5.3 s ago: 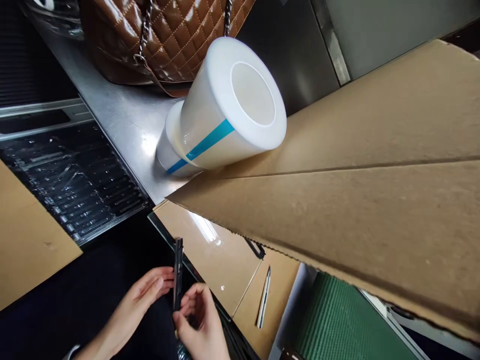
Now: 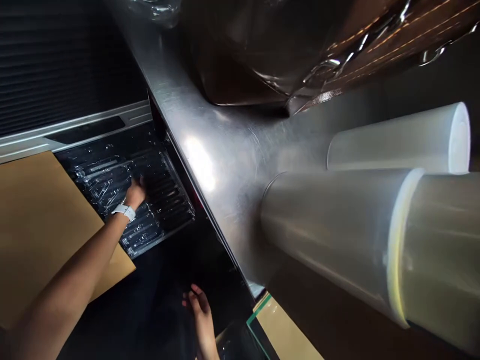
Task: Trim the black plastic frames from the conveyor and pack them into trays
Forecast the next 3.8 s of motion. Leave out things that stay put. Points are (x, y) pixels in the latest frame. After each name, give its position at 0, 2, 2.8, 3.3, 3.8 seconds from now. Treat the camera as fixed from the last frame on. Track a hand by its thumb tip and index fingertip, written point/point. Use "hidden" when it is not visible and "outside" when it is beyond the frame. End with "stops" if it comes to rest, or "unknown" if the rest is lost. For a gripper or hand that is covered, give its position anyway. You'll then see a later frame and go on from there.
black plastic frame: hidden (355, 282) (323, 352) outside outside
right hand: (193, 291)/(191, 284) (358, 301)/(372, 281) outside outside outside

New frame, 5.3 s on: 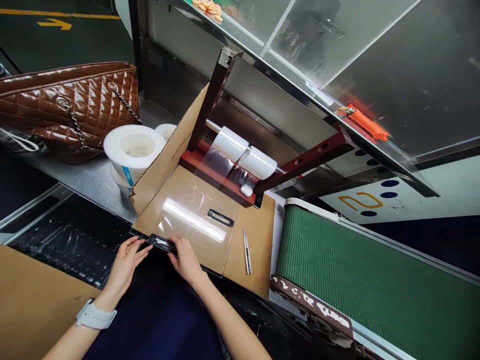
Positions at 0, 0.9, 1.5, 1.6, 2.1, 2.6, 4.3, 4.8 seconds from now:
black plastic frame: (221, 217) (218, 222) (223, 229) (221, 228) (219, 230) (207, 255) hidden hidden
left hand: (139, 240)/(139, 237) (201, 238)/(198, 235) (215, 223)/(216, 227) (214, 223)/(214, 228) (211, 223)/(208, 228) (188, 241)/(183, 238) unknown
right hand: (168, 256)/(166, 239) (224, 228)/(221, 217) (225, 239)/(225, 224) (227, 237)/(225, 224) (225, 239)/(223, 222) (214, 265)/(213, 245) outside outside

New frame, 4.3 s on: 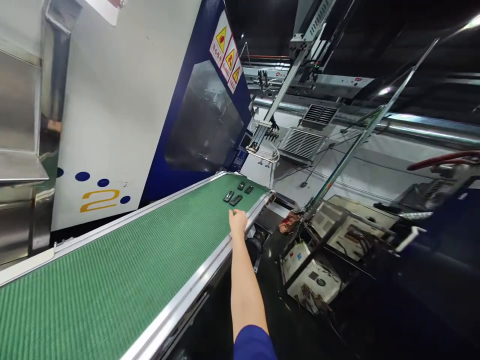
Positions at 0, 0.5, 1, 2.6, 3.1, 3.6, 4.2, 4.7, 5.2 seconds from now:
right hand: (232, 211)/(234, 211) (234, 200)/(241, 201) unknown

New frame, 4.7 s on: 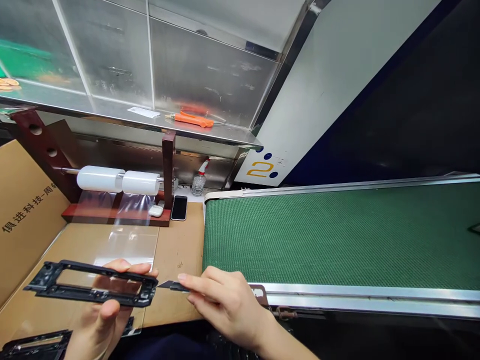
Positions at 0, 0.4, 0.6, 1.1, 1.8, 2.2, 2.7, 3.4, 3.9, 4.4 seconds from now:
black plastic frame: hidden (144, 271) (144, 272) (132, 285) (95, 274) hidden (27, 295) (40, 335) (71, 305) (68, 314)
silver utility knife: (182, 287) (189, 293) (186, 294) (183, 292) (179, 264) (184, 265) (189, 267) stops
left hand: (111, 296)/(123, 264) (127, 282)/(132, 255) (126, 282)/(130, 256) (124, 290)/(128, 260) (99, 268)/(119, 260) (105, 269)/(116, 263) (95, 271)/(114, 268) (104, 295)/(118, 321) (89, 259)/(102, 254) (99, 273)/(113, 280)
right hand: (190, 295)/(176, 279) (203, 299)/(183, 279) (198, 299)/(181, 281) (191, 298)/(178, 278) (173, 268)/(170, 251) (113, 296)/(112, 293) (178, 236)/(173, 239) (157, 278)/(161, 253) (140, 296)/(140, 283) (129, 309)/(131, 295)

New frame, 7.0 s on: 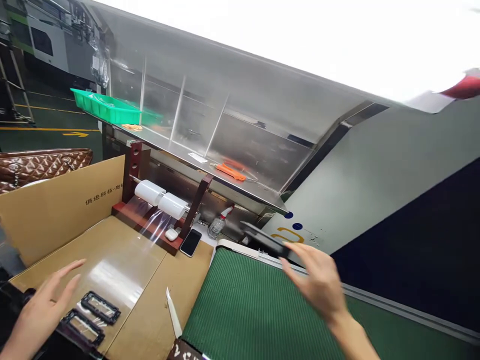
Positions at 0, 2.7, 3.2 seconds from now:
black plastic frame: (266, 241) hidden (87, 220)
silver utility knife: (174, 313) (172, 305) (164, 282)
right hand: (290, 257)/(290, 247) (166, 298)/(164, 295) (158, 283)/(163, 269)

